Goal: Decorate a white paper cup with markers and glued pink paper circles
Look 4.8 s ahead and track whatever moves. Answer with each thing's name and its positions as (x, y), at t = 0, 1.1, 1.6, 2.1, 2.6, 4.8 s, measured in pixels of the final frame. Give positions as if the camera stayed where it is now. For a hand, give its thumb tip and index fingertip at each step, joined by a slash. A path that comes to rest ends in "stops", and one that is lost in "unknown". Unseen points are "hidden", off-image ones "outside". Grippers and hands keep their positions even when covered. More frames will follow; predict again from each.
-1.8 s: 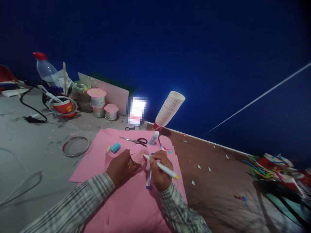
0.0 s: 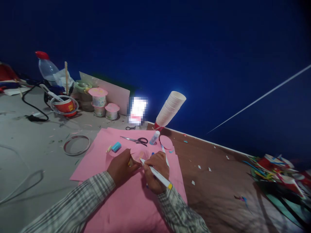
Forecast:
white marker with yellow end: (157, 173) (157, 171) (165, 167) (160, 172) (158, 175) (156, 163)
left hand: (138, 164)/(133, 160) (138, 165)/(132, 160) (140, 164)/(133, 159) (140, 164)/(133, 159) (139, 164)/(132, 160) (141, 168)/(136, 149)
right hand: (146, 165)/(145, 168) (146, 163)/(145, 167) (155, 158)/(153, 159) (151, 162)/(149, 166) (148, 164)/(146, 169) (150, 158)/(152, 147)

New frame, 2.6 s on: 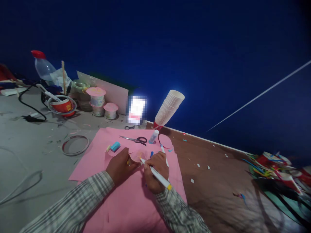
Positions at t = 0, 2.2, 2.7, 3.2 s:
white marker with yellow end: (156, 173) (155, 162) (156, 161) (157, 169)
left hand: (138, 163)/(131, 159) (140, 167)/(135, 148) unknown
right hand: (147, 163)/(145, 168) (148, 158)/(151, 146) (150, 157)/(152, 145) (151, 159)/(151, 149)

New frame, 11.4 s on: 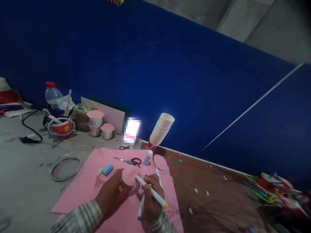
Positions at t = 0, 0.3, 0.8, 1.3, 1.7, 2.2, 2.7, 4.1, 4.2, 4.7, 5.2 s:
white marker with yellow end: (152, 192) (150, 194) (146, 195) (149, 196) (146, 196) (147, 196) (145, 195) (149, 196) (148, 197) (152, 193) (153, 193)
left hand: (132, 185)/(132, 176) (130, 186)/(131, 179) (128, 187)/(128, 183) stops
right hand: (146, 183)/(142, 183) (143, 186)/(140, 188) (139, 186)/(137, 188) (142, 185)/(140, 189) (139, 188)/(137, 188) (140, 186)/(138, 189) (137, 187)/(136, 188) (143, 186)/(140, 189) (142, 186)/(139, 190) (146, 184)/(143, 186) (148, 184)/(145, 177)

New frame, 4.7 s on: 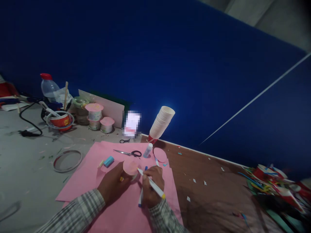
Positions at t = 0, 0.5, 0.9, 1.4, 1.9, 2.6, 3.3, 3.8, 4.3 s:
white marker with yellow end: (152, 183) (153, 182) (158, 159) (138, 134) (142, 131) (173, 165) (154, 177) (158, 173) (159, 174)
left hand: (131, 177)/(130, 172) (129, 178)/(129, 173) (130, 178)/(130, 172) (133, 178)/(131, 172) (133, 179)/(131, 170) (130, 178)/(129, 173) (134, 178)/(132, 172) (130, 178)/(132, 166) (132, 180)/(133, 159)
right hand: (146, 175)/(143, 177) (148, 175)/(145, 168) (151, 154)/(147, 147) (138, 138)/(132, 134) (138, 135)/(135, 128) (171, 163)/(163, 150) (149, 172)/(144, 171) (154, 170)/(152, 161) (156, 171)/(152, 163)

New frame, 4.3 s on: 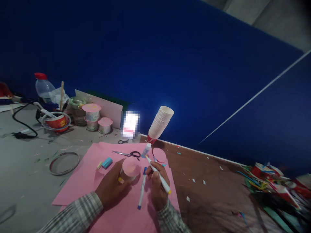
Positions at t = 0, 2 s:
white marker with yellow end: (159, 175) (150, 185)
left hand: (131, 182)/(131, 160) (129, 178)/(132, 168)
right hand: (155, 172)/(152, 164) (145, 179)/(140, 178)

